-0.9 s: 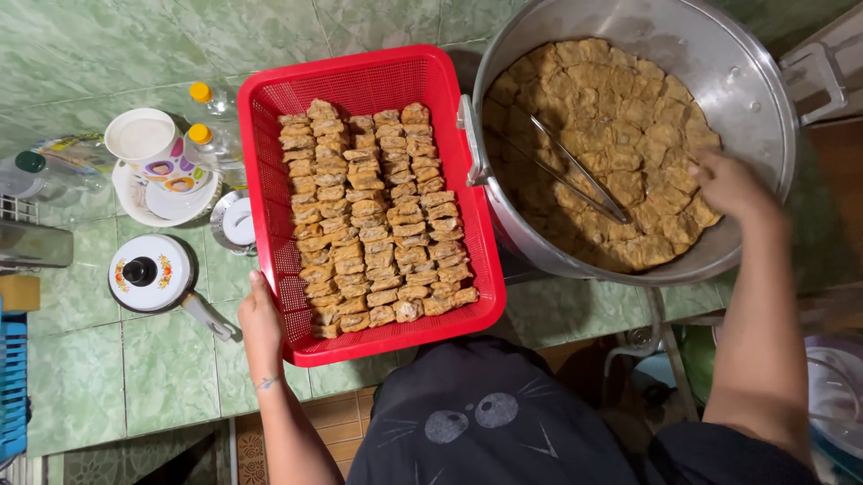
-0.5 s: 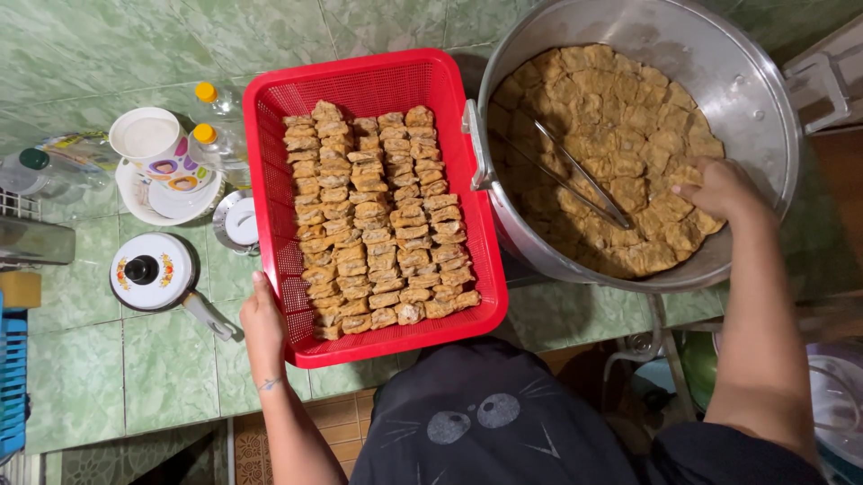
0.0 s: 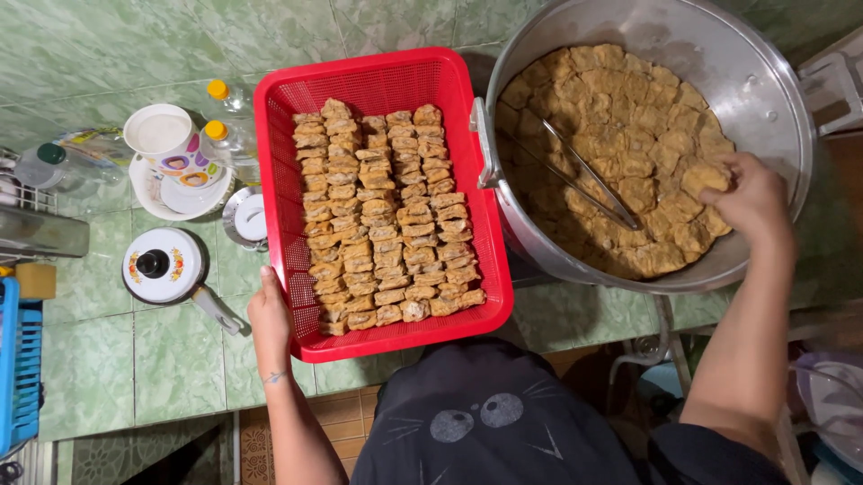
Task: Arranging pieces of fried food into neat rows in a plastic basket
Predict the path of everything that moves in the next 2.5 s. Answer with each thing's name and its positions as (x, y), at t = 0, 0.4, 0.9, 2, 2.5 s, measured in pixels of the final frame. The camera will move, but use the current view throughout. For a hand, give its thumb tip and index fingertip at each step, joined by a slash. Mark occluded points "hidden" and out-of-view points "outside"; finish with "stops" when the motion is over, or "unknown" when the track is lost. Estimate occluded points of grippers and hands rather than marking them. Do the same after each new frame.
golden fried tofu piece: (705, 179) (567, 182) (466, 198) (450, 193) (442, 189)
left hand: (263, 268)/(275, 309) (264, 272)/(290, 307) stops
right hand: (704, 195)/(717, 161) (555, 201)/(589, 151) (459, 210)/(469, 184) (442, 208)/(454, 179) (455, 198)/(455, 169)

